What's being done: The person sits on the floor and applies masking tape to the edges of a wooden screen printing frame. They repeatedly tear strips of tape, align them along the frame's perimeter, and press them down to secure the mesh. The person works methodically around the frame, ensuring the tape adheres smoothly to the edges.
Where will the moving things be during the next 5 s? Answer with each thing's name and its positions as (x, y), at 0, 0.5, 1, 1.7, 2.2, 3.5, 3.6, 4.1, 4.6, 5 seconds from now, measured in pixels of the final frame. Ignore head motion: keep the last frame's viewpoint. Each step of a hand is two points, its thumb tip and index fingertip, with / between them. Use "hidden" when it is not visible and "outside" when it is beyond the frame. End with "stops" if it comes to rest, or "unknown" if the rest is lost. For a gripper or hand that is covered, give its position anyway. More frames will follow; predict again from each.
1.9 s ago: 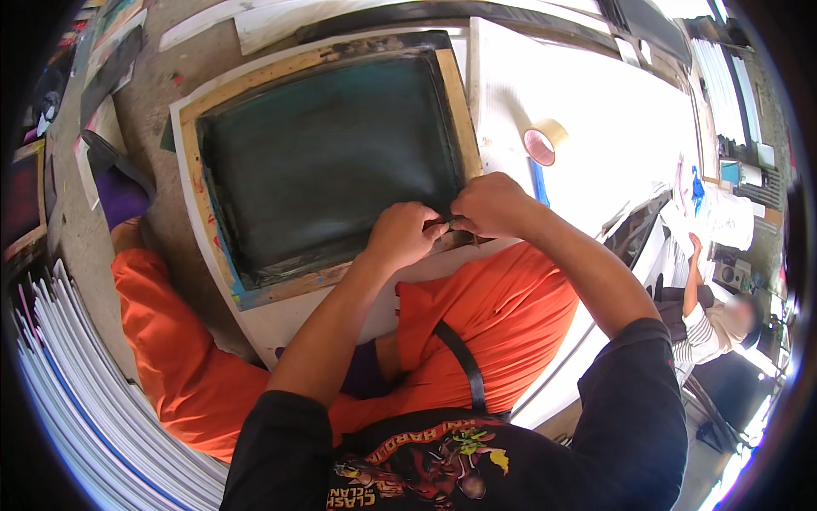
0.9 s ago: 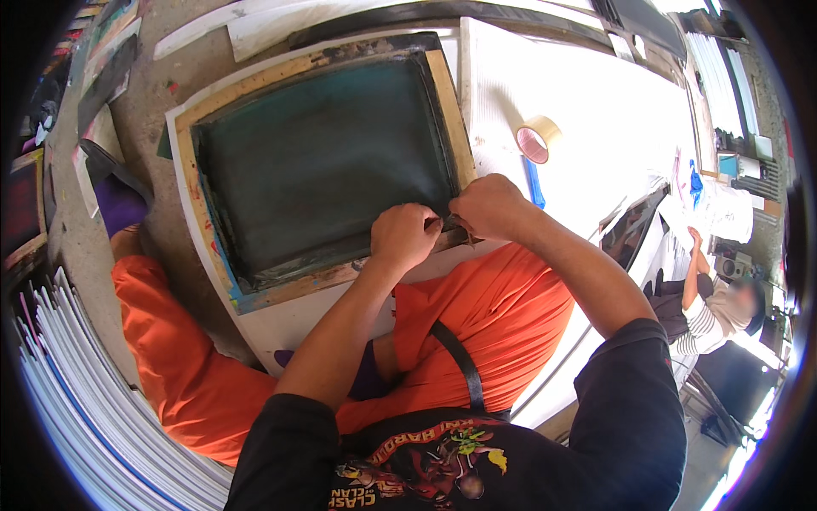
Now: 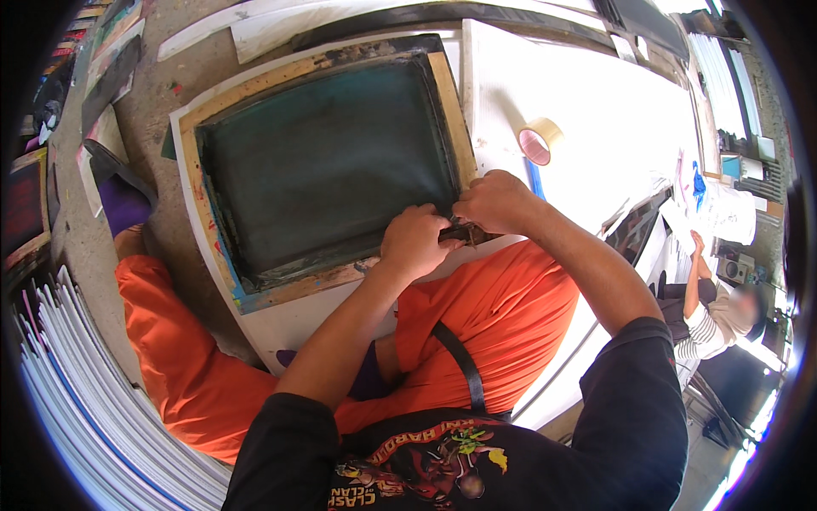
left hand: (458, 243)/(447, 226) (464, 244)/(443, 229) (459, 232)/(445, 222) (453, 224)/(446, 222) (460, 240)/(445, 228) (471, 255)/(453, 224) (471, 255)/(453, 224) (468, 249)/(460, 220) (462, 255)/(455, 212) (463, 249)/(451, 202)
right hand: (473, 223)/(472, 217) (466, 224)/(468, 219) (468, 221)/(458, 204) (455, 206)/(473, 220) (457, 214)/(467, 218) (473, 188)/(481, 188) (472, 188)/(481, 188) (465, 188)/(478, 185) (465, 183)/(485, 178) (464, 183)/(484, 180)

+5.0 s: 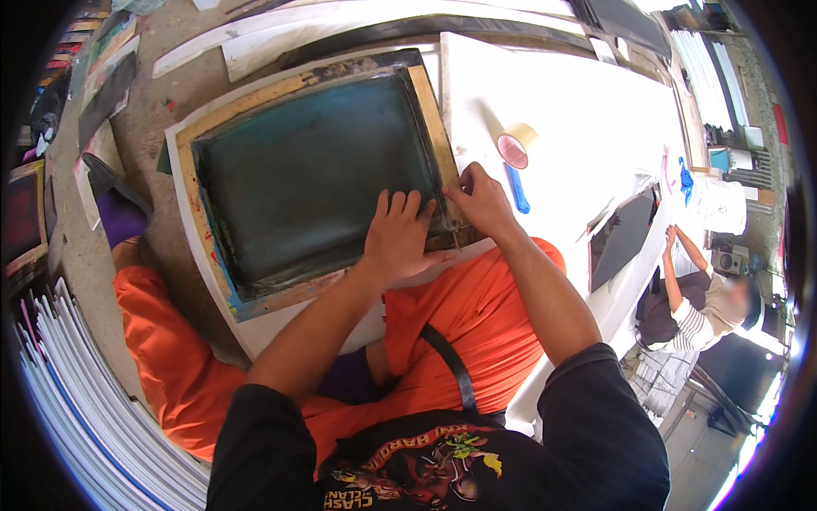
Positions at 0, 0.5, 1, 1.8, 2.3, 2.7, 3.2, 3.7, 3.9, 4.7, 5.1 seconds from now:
left hand: (448, 253)/(435, 208) (443, 251)/(442, 219) (444, 251)/(439, 226) (443, 253)/(439, 227) (254, 284)/(245, 286) (246, 290)/(240, 300) (233, 284)/(238, 298) (244, 291)/(239, 299) (243, 290)/(240, 297) (224, 271)/(220, 284) (230, 283)/(228, 294)
right hand: (447, 189)/(466, 186) (447, 188)/(462, 184) (446, 190)/(460, 185) (446, 189)/(458, 182) (330, 285)/(318, 265) (284, 303)/(270, 281) (274, 308)/(262, 287) (274, 306)/(262, 288) (274, 306)/(264, 291) (268, 316)/(257, 293) (262, 311)/(260, 288)

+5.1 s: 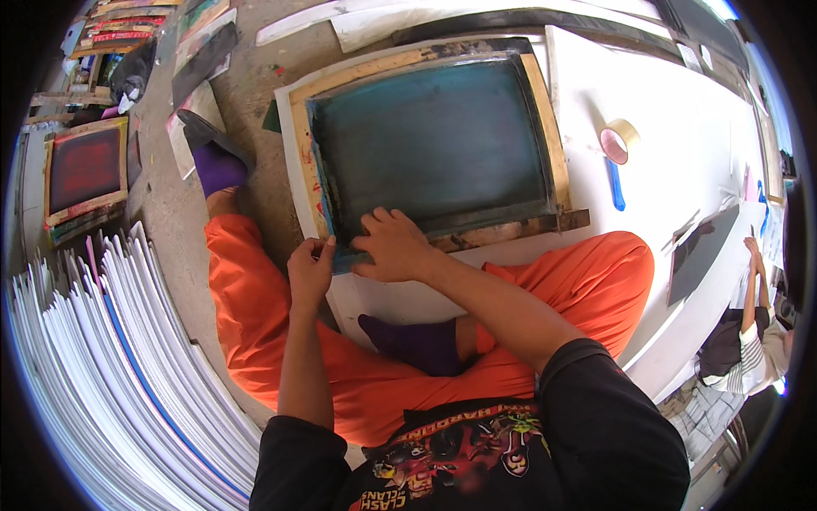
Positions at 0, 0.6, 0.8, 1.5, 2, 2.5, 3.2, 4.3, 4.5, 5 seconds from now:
left hand: (330, 239)/(325, 250) (327, 235)/(327, 249) (327, 233)/(326, 247) (335, 232)/(327, 247) (347, 239)/(318, 241) (349, 261)/(337, 239) (358, 271)/(347, 247) (361, 269)/(348, 245) (363, 267)/(347, 247) (361, 265)/(341, 248)
right hand: (359, 269)/(360, 247) (353, 268)/(352, 235) (354, 271)/(356, 241) (360, 269)/(361, 246) (367, 271)/(369, 249) (379, 275)/(378, 248) (388, 264)/(371, 237) (501, 234)/(499, 213) (521, 228)/(521, 211) (530, 225)/(549, 209)

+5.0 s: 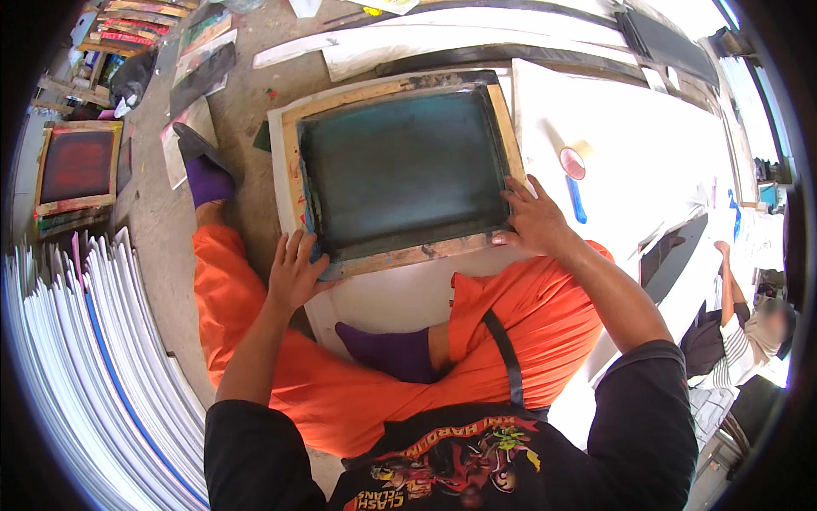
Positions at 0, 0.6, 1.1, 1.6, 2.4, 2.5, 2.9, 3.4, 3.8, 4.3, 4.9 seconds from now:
roll of clear tape: (577, 160) (577, 160) (577, 160) (577, 160) (577, 160) (577, 160) (577, 160) (577, 160) (577, 160) (577, 160) (555, 148)
left hand: (338, 280)/(320, 263) (385, 276)/(370, 253) (371, 277)/(348, 262) (355, 281)/(335, 267) (341, 287)/(338, 256) (341, 287)/(338, 258) (341, 287)/(339, 259) (339, 285)/(333, 257) (338, 283)/(323, 260) (368, 257)/(347, 232) (393, 227)/(382, 210)
right hand: (497, 240)/(515, 226) (420, 275)/(424, 249) (492, 250)/(493, 232) (495, 240)/(492, 231) (361, 280)/(347, 254) (360, 279)/(347, 253) (416, 263)/(404, 242) (503, 238)/(503, 222) (504, 224)/(513, 213) (569, 174)/(598, 157) (559, 175)/(577, 149)

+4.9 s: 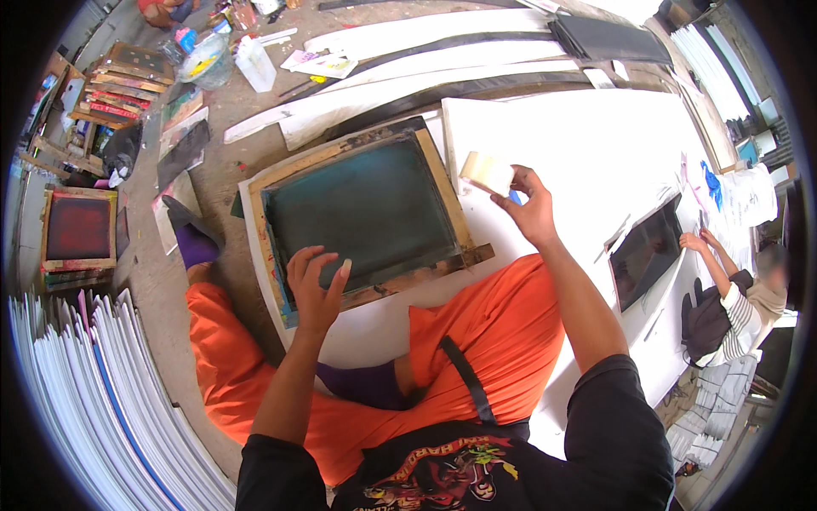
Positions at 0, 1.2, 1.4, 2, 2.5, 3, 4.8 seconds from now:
roll of clear tape: (488, 174) (326, 284) (324, 285) (330, 288) (333, 282) (338, 283) (370, 287)
left hand: (346, 271)/(335, 257) (291, 303)/(290, 258) (311, 314)/(293, 260) (275, 285)/(303, 266) (281, 280)/(309, 269) (306, 272)/(315, 272) (336, 292)/(339, 293)
right hand: (494, 198)/(509, 169) (335, 303)/(315, 226) (326, 304)/(323, 212) (341, 308)/(310, 251) (347, 297)/(311, 255) (347, 301)/(316, 259) (374, 307)/(367, 274)

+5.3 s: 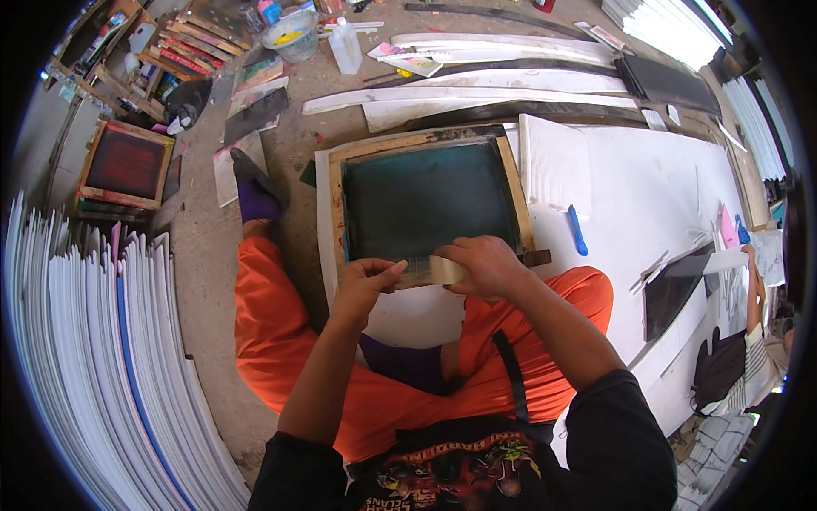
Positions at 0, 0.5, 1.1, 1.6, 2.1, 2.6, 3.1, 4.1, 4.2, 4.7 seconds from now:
roll of clear tape: (448, 270) (466, 268) (481, 260) (488, 251) (508, 241) (534, 237) (545, 228) (554, 230) (551, 228) (556, 232)
left hand: (405, 265)/(399, 270) (397, 260)/(394, 265) (385, 261)/(385, 264) (373, 257)/(375, 261) (363, 253)/(363, 257) (355, 251)/(355, 256) (351, 251)/(351, 256) (354, 256)/(352, 260) (350, 254)/(347, 259) (342, 255)/(341, 259)
right hand: (450, 287)/(441, 255) (468, 284)/(467, 254) (480, 282)/(484, 246) (491, 268)/(485, 236) (514, 254)/(502, 228) (533, 255)/(526, 221) (540, 248)/(538, 215) (550, 248)/(547, 217) (547, 248)/(547, 215) (550, 251)/(550, 220)

